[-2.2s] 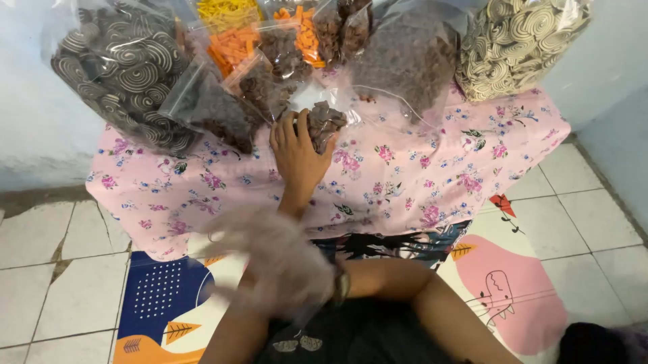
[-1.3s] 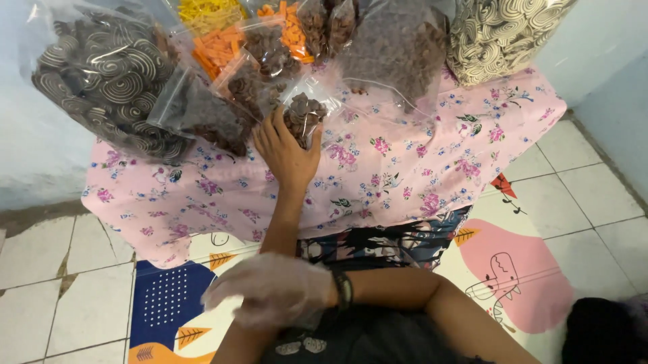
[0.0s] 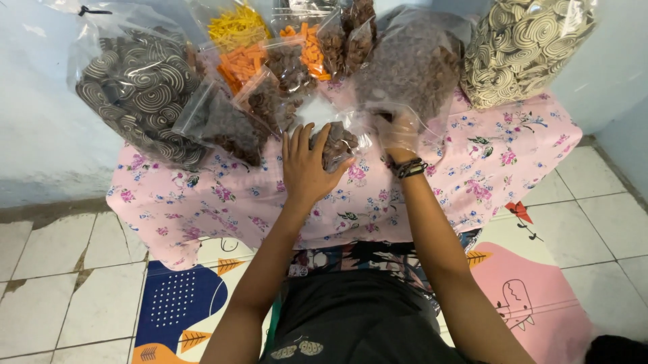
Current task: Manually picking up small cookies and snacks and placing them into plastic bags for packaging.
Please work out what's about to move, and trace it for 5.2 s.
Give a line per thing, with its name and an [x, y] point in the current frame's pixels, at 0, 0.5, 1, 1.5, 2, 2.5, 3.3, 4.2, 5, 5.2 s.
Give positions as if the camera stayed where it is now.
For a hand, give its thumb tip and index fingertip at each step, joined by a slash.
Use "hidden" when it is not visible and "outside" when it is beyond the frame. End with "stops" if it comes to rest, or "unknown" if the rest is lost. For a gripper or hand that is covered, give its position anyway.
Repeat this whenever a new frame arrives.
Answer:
small clear zip bag of brown snacks: [338, 141] [350, 139] [343, 124] [341, 131] [339, 133] [340, 131] [339, 130] stops
left hand: [354, 160]/[329, 126] [356, 166]/[354, 124] [350, 146]/[342, 112] [346, 152]/[341, 114] [347, 158]/[341, 114] [349, 153]/[342, 113] [349, 159]/[343, 108] [346, 150]/[337, 106] stops
right hand: [367, 107]/[376, 100] [373, 114]/[375, 108] [360, 113]/[373, 115] [378, 119]/[383, 125] [368, 148]/[367, 138] [367, 117]/[365, 109] [358, 106]/[353, 115] [384, 128]/[377, 118] [361, 112]/[385, 124] [373, 119]/[380, 125]

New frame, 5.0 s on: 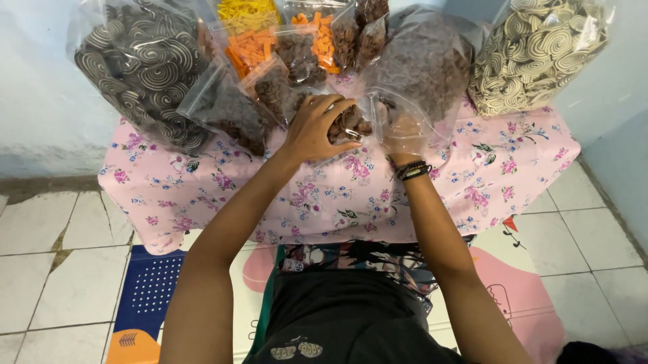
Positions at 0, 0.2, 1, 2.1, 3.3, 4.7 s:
right hand: [371, 110]/[393, 123] [382, 117]/[389, 124] [387, 98]/[394, 110] [387, 106]/[395, 109] [373, 100]/[390, 103] [378, 119]/[379, 113]

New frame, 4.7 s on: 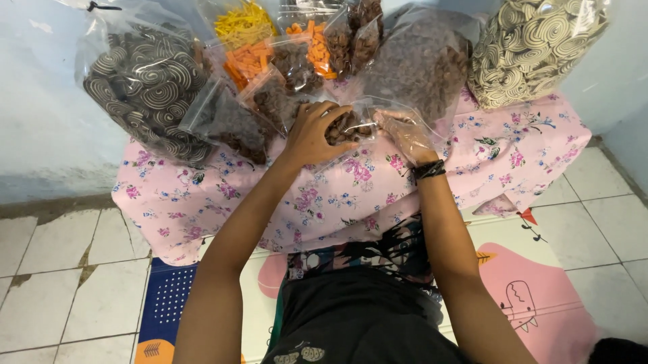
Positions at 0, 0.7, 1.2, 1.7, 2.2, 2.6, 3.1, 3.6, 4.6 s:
right hand: [373, 119]/[374, 113] [373, 114]/[376, 107] [375, 114]/[375, 101] [373, 110]/[372, 100] [375, 120]/[373, 104] [370, 121]/[370, 104] [378, 131]/[375, 115] [368, 123]/[367, 105] [382, 109]/[384, 112]

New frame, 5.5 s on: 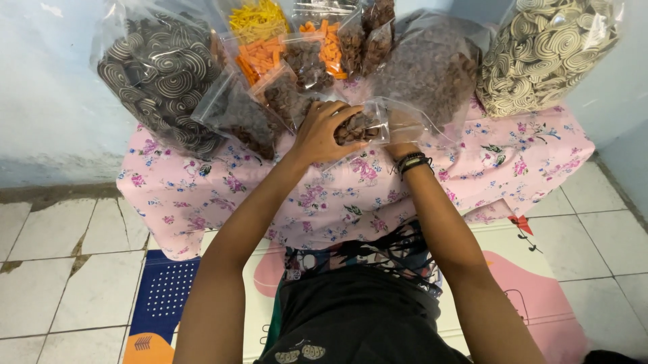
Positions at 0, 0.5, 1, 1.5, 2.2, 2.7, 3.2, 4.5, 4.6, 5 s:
right hand: [388, 111]/[390, 117] [395, 108]/[402, 112] [398, 104]/[404, 109] [400, 112]/[404, 122] [382, 113]/[379, 115] [379, 113]/[382, 120] [383, 115]/[380, 119] [411, 99]/[396, 91] [411, 99]/[397, 90] [391, 117]/[384, 99]

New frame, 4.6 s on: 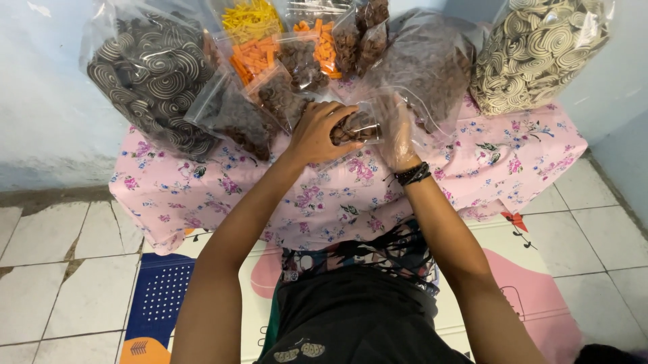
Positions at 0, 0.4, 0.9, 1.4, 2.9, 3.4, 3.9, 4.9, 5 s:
right hand: [403, 95]/[389, 86] [383, 113]/[375, 95] [389, 119]/[387, 100] [391, 126]/[401, 89] [396, 96]/[390, 98] [412, 106]/[405, 112] [397, 95]/[387, 104] [399, 90]/[386, 88] [399, 88]/[384, 89]

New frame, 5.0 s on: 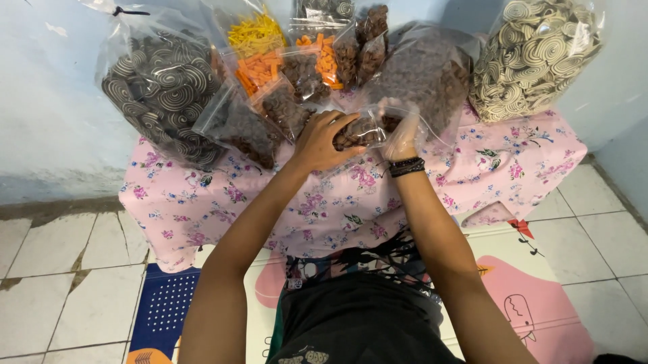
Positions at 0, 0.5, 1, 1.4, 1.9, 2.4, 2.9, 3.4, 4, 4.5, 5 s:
handful of brown snack pieces: [391, 121] [383, 118] [374, 129] hidden hidden hidden hidden hidden hidden hidden hidden
right hand: [402, 99]/[387, 100] [392, 98]/[391, 89] [375, 109]/[372, 95] [380, 91]/[367, 99] [412, 91]/[387, 94] [390, 105]/[372, 108] [372, 110]/[369, 116] [380, 109]/[374, 108] [386, 120]/[375, 108] [389, 113]/[394, 96] [392, 106]/[394, 114]

